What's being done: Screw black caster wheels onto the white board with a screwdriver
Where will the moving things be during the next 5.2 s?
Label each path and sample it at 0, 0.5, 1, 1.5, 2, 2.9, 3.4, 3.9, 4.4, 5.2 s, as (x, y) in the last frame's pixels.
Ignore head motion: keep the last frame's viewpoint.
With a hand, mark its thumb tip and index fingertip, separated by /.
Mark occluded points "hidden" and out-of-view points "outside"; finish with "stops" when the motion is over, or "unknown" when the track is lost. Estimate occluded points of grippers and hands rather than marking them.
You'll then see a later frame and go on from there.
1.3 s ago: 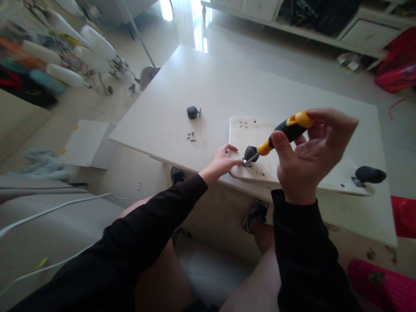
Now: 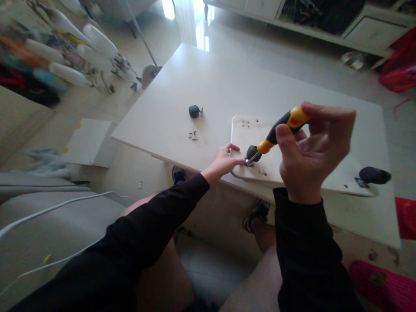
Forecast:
yellow and black screwdriver: (276, 135) (276, 135) (277, 133) (276, 134) (274, 134) (332, 129) (311, 164) (307, 164) (309, 162) (316, 160)
small metal screw: hidden hidden hidden hidden hidden hidden hidden hidden (195, 136) (229, 133)
left hand: (244, 161)/(240, 151) (244, 161)/(240, 151) (244, 161)/(240, 152) (244, 161)/(239, 152) (244, 161)/(240, 152) (238, 154)/(233, 145) (232, 147)/(229, 143) (194, 140)/(195, 139) (195, 139)/(196, 140) (228, 135)/(229, 134)
right hand: (275, 132)/(300, 111) (281, 135)/(304, 111) (284, 137)/(308, 108) (284, 136)/(304, 111) (276, 136)/(299, 101) (359, 120)/outside (333, 153)/(338, 145) (331, 151)/(337, 145) (335, 149)/(338, 144) (348, 152)/(353, 151)

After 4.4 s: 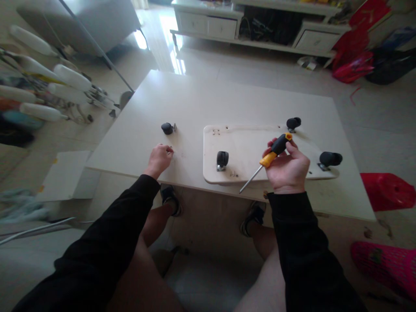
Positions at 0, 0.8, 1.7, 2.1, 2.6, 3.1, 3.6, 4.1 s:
yellow and black screwdriver: (270, 157) (277, 154) (272, 153) (268, 150) (258, 144) (255, 144) (254, 146) (276, 140)
small metal screw: (172, 151) (198, 143) (204, 149) (209, 152) (213, 159) (213, 157) (212, 156) (228, 144)
left hand: (171, 154)/(173, 155) (198, 145)/(199, 144) (207, 154)/(206, 147) (211, 155)/(207, 151) (214, 158)/(210, 150) (214, 159)/(211, 151) (210, 158)/(209, 151) (213, 167)/(219, 150)
right hand: (285, 142)/(288, 137) (297, 142)/(302, 141) (289, 141)/(295, 137) (286, 141)/(293, 137) (279, 139)/(291, 135) (276, 140)/(287, 136) (272, 137)/(280, 140) (309, 133)/(309, 138)

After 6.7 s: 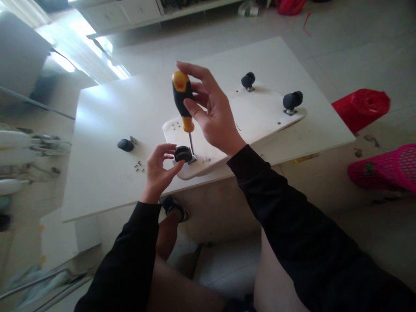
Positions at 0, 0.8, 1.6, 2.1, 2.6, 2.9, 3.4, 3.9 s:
yellow and black screwdriver: (186, 113) (184, 114) (179, 118) (183, 118) (179, 118) stops
right hand: (188, 102)/(177, 69) (172, 108)/(175, 80) (168, 106)/(161, 80) (165, 102)/(173, 86) (165, 104)/(158, 80) (165, 110)/(159, 84) (161, 111)/(165, 80) (160, 112)/(167, 85)

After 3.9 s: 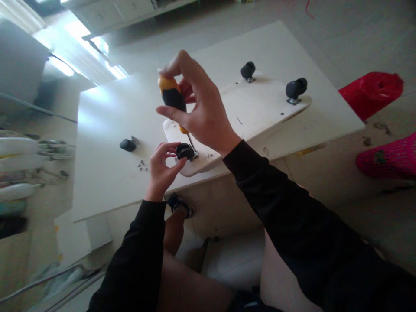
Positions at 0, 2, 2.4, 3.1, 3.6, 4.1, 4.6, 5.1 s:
yellow and black screwdriver: (178, 114) (230, 83) (226, 84) (198, 105) (190, 112) (192, 111) (192, 112) (202, 106)
small metal screw: hidden hidden (145, 171) (158, 151) (161, 149) (162, 149) (155, 150) (162, 140)
left hand: (186, 158)/(182, 145) (138, 168)/(137, 165) (149, 171)/(150, 170) (155, 149)/(153, 149) (161, 151)/(158, 150) (163, 150)/(160, 151) (160, 149)/(156, 152) (169, 155)/(165, 151)
right hand: (158, 108)/(163, 78) (242, 67)/(263, 56) (239, 70)/(261, 58) (210, 83)/(225, 72) (199, 92)/(216, 80) (202, 91)/(219, 80) (199, 90)/(220, 85) (216, 78)/(232, 78)

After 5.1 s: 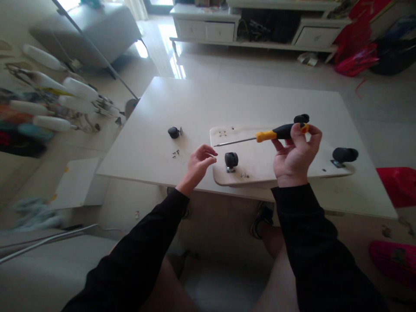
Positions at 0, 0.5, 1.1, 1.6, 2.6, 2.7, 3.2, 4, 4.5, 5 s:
yellow and black screwdriver: (266, 135) (275, 137) (252, 134) (235, 133) (234, 133) (234, 133) (231, 133) (229, 134) (225, 133) (226, 136)
small metal screw: (216, 146) (223, 168) (224, 164) (216, 167) (215, 169) (215, 169) (210, 167) (209, 164) stops
left hand: (217, 159)/(214, 155) (217, 169)/(227, 152) (223, 173)/(237, 150) (223, 172)/(237, 150) (207, 165)/(218, 153) (204, 165)/(215, 154) (210, 162)/(217, 158) (210, 169)/(215, 167) (216, 170)/(220, 175) (218, 170)/(220, 175)
right hand: (295, 124)/(303, 127) (300, 121)/(314, 114) (259, 122)/(278, 100) (236, 123)/(251, 100) (230, 121)/(243, 100) (232, 119)/(246, 98) (231, 118)/(247, 98) (234, 128)/(247, 93) (229, 129)/(239, 106) (228, 129)/(239, 105)

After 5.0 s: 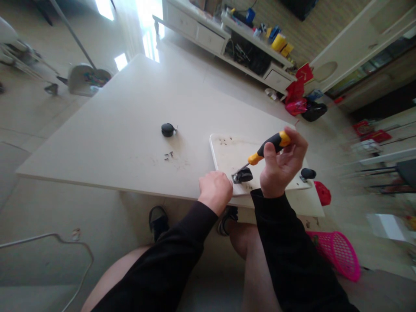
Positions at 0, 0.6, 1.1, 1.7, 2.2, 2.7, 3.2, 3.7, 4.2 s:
right hand: (267, 147)/(283, 129) (276, 148)/(280, 129) (271, 148)/(278, 131) (267, 150)/(274, 131) (273, 147)/(282, 129) (273, 147)/(284, 131) (263, 147)/(285, 134) (269, 146)/(285, 133) (258, 146)/(283, 135)

